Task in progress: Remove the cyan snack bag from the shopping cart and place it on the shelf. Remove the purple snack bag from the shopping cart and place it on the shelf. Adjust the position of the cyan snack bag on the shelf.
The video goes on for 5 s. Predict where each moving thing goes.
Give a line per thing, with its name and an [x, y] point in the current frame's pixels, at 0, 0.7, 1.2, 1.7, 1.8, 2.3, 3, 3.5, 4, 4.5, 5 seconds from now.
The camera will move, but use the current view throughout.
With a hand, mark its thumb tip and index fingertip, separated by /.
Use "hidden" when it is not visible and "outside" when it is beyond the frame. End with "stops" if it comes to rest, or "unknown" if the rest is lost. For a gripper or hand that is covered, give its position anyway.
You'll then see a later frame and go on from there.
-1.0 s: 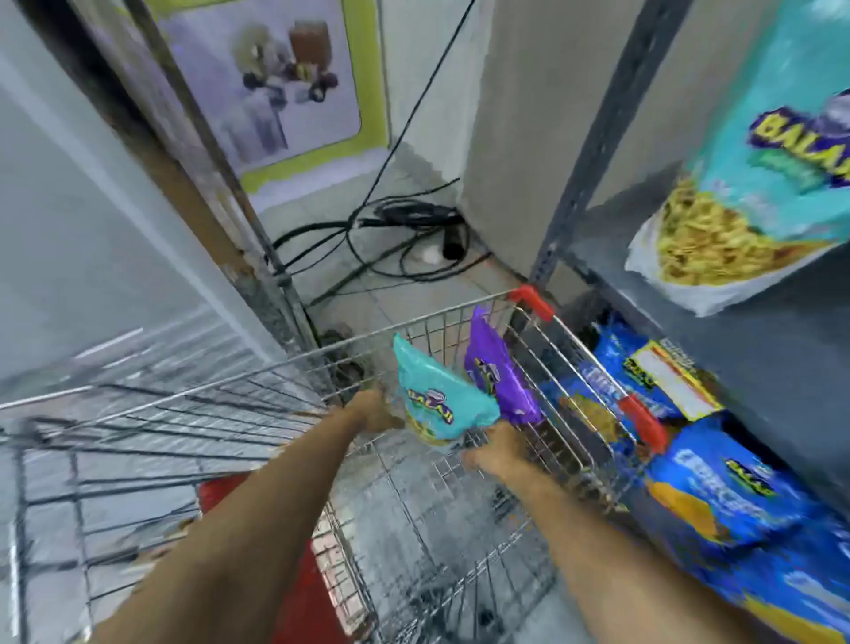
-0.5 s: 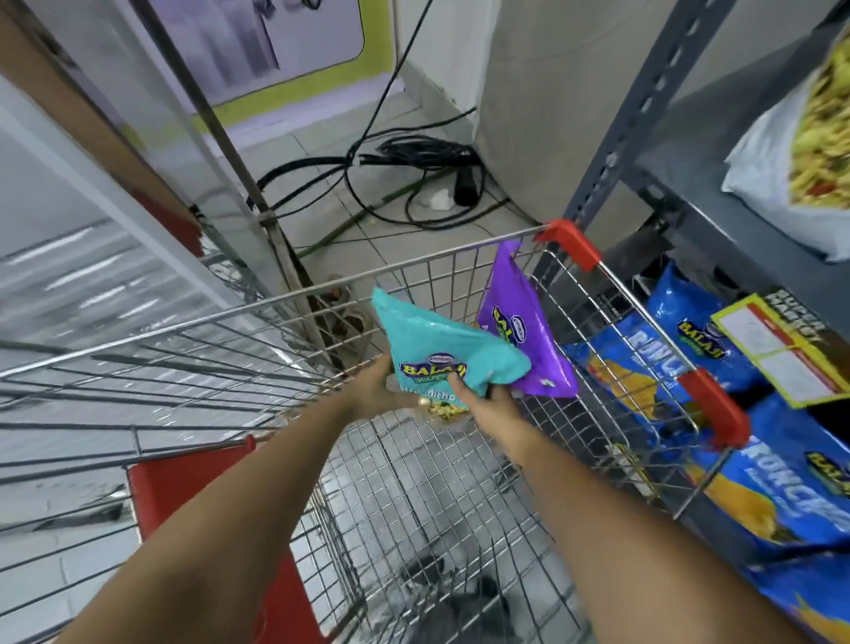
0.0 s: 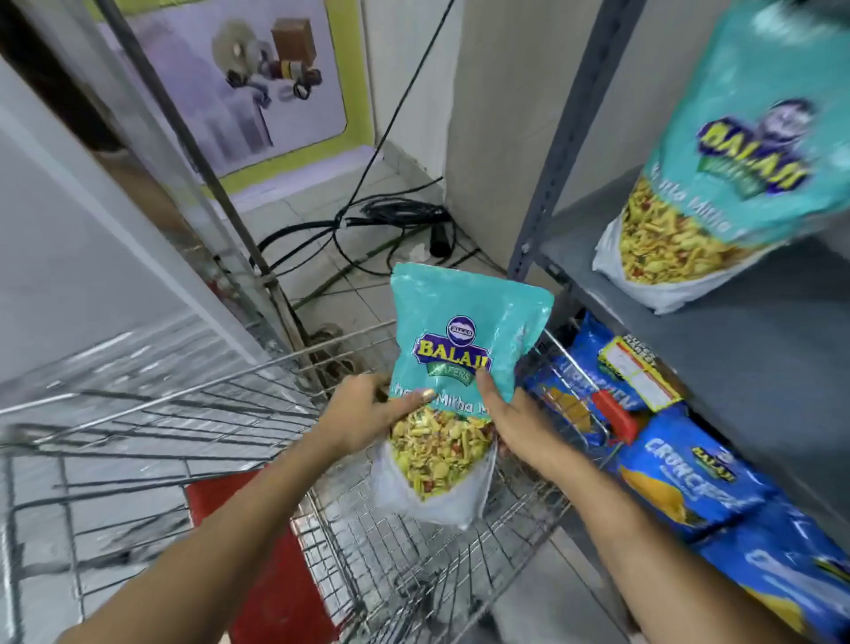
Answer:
cyan Balaji snack bag: [452, 385] outside outside outside outside outside outside outside outside outside outside
purple Aloo Sev snack bag: [476, 362] [476, 362] [476, 362] [480, 372] [474, 372] [484, 367] [761, 375] outside outside outside outside
cyan Balaji snack bag: [730, 166] [730, 166] [730, 166] [730, 166] [730, 166] [730, 166] [730, 166] [730, 166] [730, 166] [730, 166] [705, 179]
left hand: [432, 394]/[416, 404] outside outside/[843, 292] [419, 370]/[431, 358] [418, 384]/[424, 369] [454, 363]/[454, 360] [760, 346]/[713, 345] outside outside outside [718, 311]/[615, 220]
right hand: [477, 364]/[478, 386] outside outside [486, 418]/[517, 388] [461, 431]/[514, 388] [485, 371]/[488, 388] outside/[800, 341] outside outside outside [817, 430]/outside

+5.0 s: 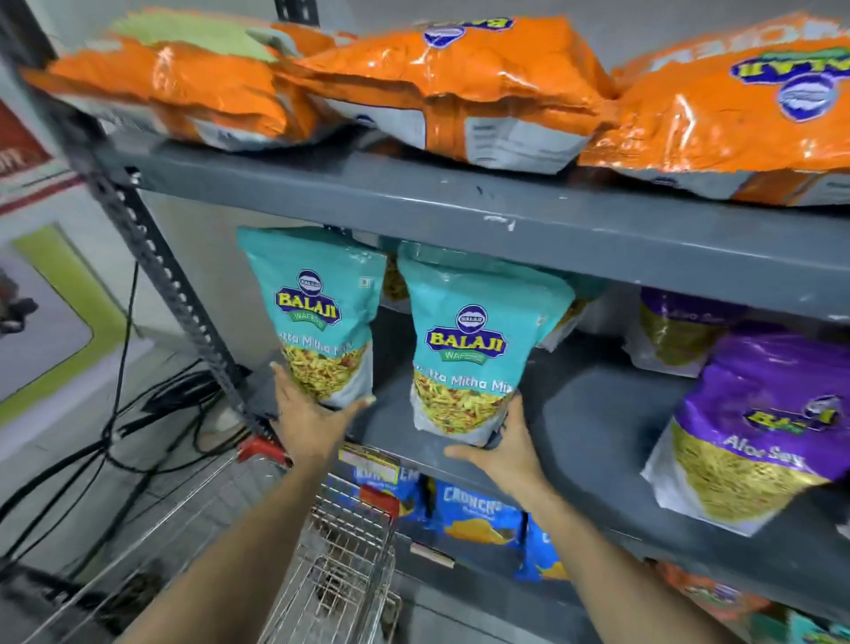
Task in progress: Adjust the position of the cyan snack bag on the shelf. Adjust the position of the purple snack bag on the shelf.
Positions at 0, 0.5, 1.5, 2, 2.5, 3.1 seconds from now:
cyan Balaji snack bag: [470, 345] [487, 353] [490, 359] stops
purple Aloo Sev snack bag: [757, 432] [757, 432] [757, 432] [738, 415] [686, 408] [681, 409]
cyan Balaji snack bag: [316, 316] [315, 321] [321, 340] stops
left hand: [372, 397]/[276, 366] [365, 396]/[290, 367] [491, 473]/[494, 477] [779, 545]/[685, 427] [718, 522]/[647, 440] [714, 524]/[643, 443]
right hand: [443, 453]/[486, 388] [468, 448]/[502, 397] [666, 521]/[671, 516] outside outside outside

